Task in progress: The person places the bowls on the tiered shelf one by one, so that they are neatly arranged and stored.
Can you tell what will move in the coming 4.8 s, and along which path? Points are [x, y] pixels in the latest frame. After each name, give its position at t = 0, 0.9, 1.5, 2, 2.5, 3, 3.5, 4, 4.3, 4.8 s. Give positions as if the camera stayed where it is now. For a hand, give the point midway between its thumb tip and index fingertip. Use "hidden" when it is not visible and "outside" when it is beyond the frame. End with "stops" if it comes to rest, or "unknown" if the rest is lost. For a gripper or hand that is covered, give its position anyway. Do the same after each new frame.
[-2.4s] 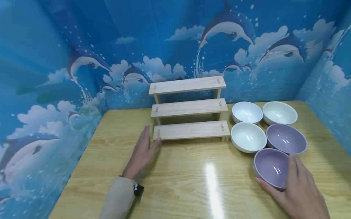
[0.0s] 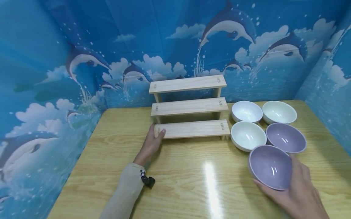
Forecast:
small purple bowl: [271, 168] [244, 151] [229, 139] [216, 127] [200, 114] [183, 104] [171, 96] [166, 88] [164, 83] [163, 79]
right hand: [271, 168] [247, 152] [231, 139] [218, 127] [202, 113] [186, 104] [173, 96] [168, 89] [167, 84] [165, 78]

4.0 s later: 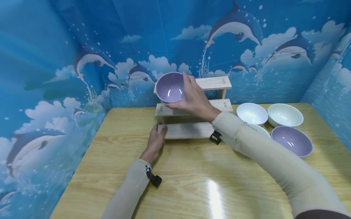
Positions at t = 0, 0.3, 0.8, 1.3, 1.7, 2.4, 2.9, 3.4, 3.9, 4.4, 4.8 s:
small purple bowl: [171, 88] [170, 84] [168, 79] stops
right hand: [173, 89] [172, 85] [170, 78] [168, 76] [171, 74] [170, 73] [174, 76] [181, 82] [190, 90] [209, 106] [232, 115]

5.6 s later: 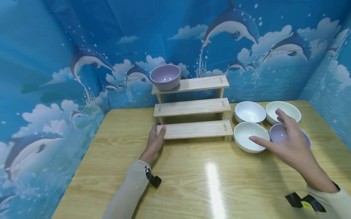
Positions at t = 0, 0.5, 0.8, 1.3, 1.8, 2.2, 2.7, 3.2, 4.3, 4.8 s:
large purple bowl: [285, 136] [285, 136] [285, 136] [285, 136] [285, 136] [290, 139] [290, 139] [291, 141] [296, 131] [283, 119]
right hand: [266, 122] [282, 129] [289, 133] [296, 136] [297, 138] [292, 140] [290, 142] [293, 143] [299, 131] [285, 118]

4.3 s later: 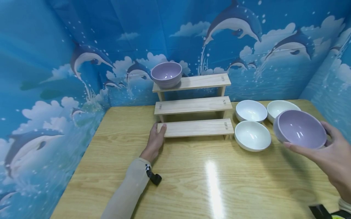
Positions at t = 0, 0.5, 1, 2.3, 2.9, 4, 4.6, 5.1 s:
large purple bowl: [299, 130] [287, 118] [268, 107] [231, 84] [224, 78] [217, 72] [216, 70] [215, 69]
right hand: [300, 131] [288, 117] [271, 107] [234, 82] [223, 75] [221, 68] unknown

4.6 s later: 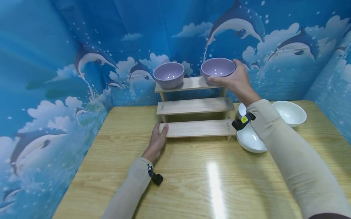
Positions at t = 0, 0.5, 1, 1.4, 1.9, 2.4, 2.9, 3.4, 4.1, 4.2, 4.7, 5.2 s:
pale greenish-white bowl: [251, 139] [251, 139] [251, 139] [251, 139] [251, 139] [251, 139] [251, 139] [251, 139] [256, 137] stops

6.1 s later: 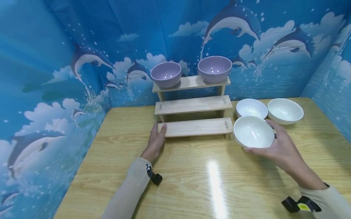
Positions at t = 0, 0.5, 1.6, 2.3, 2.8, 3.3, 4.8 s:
pale greenish-white bowl: [254, 133] [241, 129] [198, 121] [183, 115] [177, 111] [174, 107] [169, 101]
right hand: [255, 133] [244, 130] [202, 121] [186, 116] [181, 111] [177, 107] [170, 101]

